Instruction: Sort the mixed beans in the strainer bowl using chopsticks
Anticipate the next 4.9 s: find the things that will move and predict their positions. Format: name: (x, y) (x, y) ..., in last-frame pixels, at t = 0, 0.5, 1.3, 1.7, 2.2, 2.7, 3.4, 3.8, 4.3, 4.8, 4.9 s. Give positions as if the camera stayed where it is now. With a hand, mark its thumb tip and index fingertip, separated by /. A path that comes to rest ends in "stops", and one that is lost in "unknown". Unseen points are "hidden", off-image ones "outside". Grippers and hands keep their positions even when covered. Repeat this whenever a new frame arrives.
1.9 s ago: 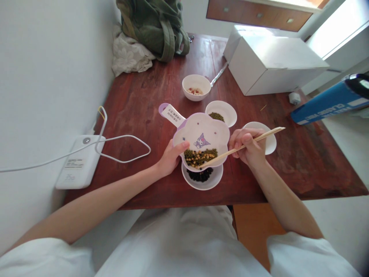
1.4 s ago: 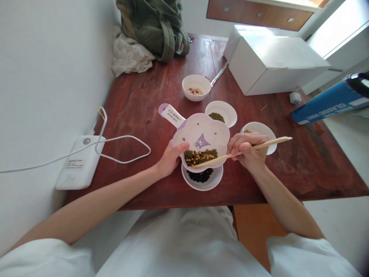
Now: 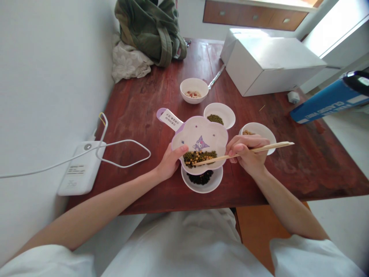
wooden chopsticks: (243, 153) (241, 152) (242, 148) (234, 148) (228, 153) (228, 152) (253, 146) (248, 159) (241, 160) stops
left hand: (189, 142)/(198, 131) (189, 143)/(198, 133) (189, 142)/(194, 128) (189, 142)/(193, 127) (190, 141)/(195, 127) (189, 141)/(196, 130) (188, 144)/(198, 139) (188, 144)/(197, 133) (188, 144)/(197, 139) stops
right hand: (232, 145)/(228, 158) (235, 142)/(230, 156) (251, 130)/(236, 149) (240, 129)/(228, 138) (242, 137)/(212, 126) (243, 137)/(209, 124) (265, 133)/(237, 148) (249, 158)/(230, 167) (235, 162)/(224, 169) (231, 167)/(222, 169) (231, 169)/(224, 168)

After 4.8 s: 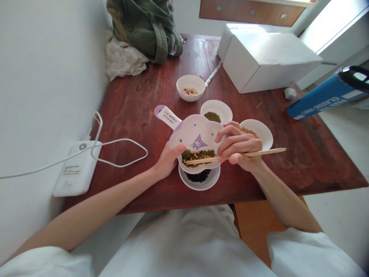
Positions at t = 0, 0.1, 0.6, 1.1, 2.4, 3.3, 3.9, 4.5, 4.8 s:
wooden chopsticks: (235, 157) (236, 157) (241, 154) (237, 156) (242, 152) (252, 147) (247, 151) (243, 152) (241, 153)
right hand: (228, 164)/(219, 166) (228, 166)/(221, 166) (230, 163)/(224, 163) (222, 166)/(221, 164) (236, 164)/(225, 162) (245, 155)/(234, 159) (239, 159)/(230, 161) (235, 162)/(227, 163) (231, 163)/(224, 163)

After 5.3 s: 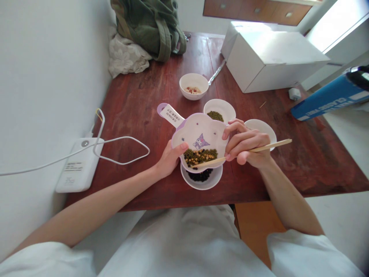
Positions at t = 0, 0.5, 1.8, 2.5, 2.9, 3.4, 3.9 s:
right hand: (236, 164)/(226, 164) (244, 157)/(232, 159) (233, 165)/(225, 165) (229, 157)/(226, 163) (229, 155)/(226, 161) (229, 156)/(225, 162) (237, 158)/(229, 163)

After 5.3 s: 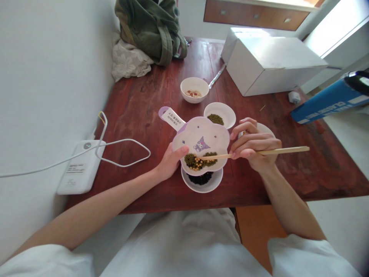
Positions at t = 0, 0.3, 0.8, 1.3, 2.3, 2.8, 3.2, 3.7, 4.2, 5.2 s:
wooden chopsticks: (254, 153) (242, 160) (247, 157) (249, 154) (248, 153) (248, 155) (252, 153) (248, 153) (246, 153) (248, 150)
right hand: (238, 154)/(232, 161) (234, 168)/(226, 168) (239, 163)/(231, 167) (235, 157)/(229, 163) (237, 155)/(230, 162) (241, 157)/(233, 164) (247, 156)/(236, 164) (242, 158)/(233, 164) (242, 159)/(234, 165) (242, 157)/(232, 162)

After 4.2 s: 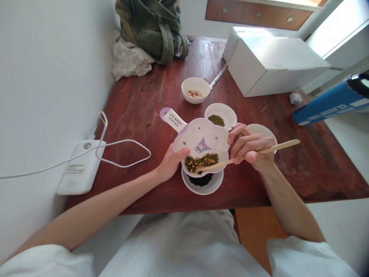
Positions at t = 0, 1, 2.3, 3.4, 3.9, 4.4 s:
wooden chopsticks: (248, 156) (250, 154) (245, 158) (241, 159) (245, 158) (251, 155)
left hand: (188, 147)/(199, 144) (188, 147)/(199, 143) (189, 146)/(199, 137) (190, 145)/(199, 134) (189, 146)/(200, 139) (188, 147)/(199, 142)
right hand: (244, 162)/(235, 167) (244, 160)/(233, 164) (237, 166)/(228, 168) (232, 166)/(225, 167) (236, 166)/(229, 166) (243, 163)/(234, 165)

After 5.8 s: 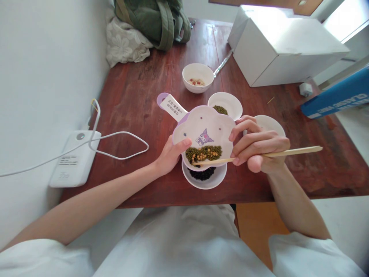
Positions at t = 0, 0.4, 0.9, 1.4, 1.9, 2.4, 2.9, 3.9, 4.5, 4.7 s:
wooden chopsticks: (258, 156) (258, 153) (258, 151) (259, 149) (254, 149) (259, 151) (257, 151) (259, 153) (256, 150) (257, 149)
left hand: (189, 138)/(200, 133) (188, 138)/(200, 134) (188, 139)/(200, 135) (192, 136)/(198, 120) (193, 136)/(198, 121) (193, 136)/(201, 122) (192, 137)/(203, 128) (192, 137)/(203, 129) stops
right hand: (246, 173)/(235, 167) (251, 168)/(237, 164) (259, 158)/(240, 162) (254, 153)/(239, 157) (258, 150)/(242, 157) (250, 157)/(236, 161) (245, 157)/(233, 160) (254, 160)/(238, 163) (245, 154)/(234, 161) (244, 150)/(234, 159)

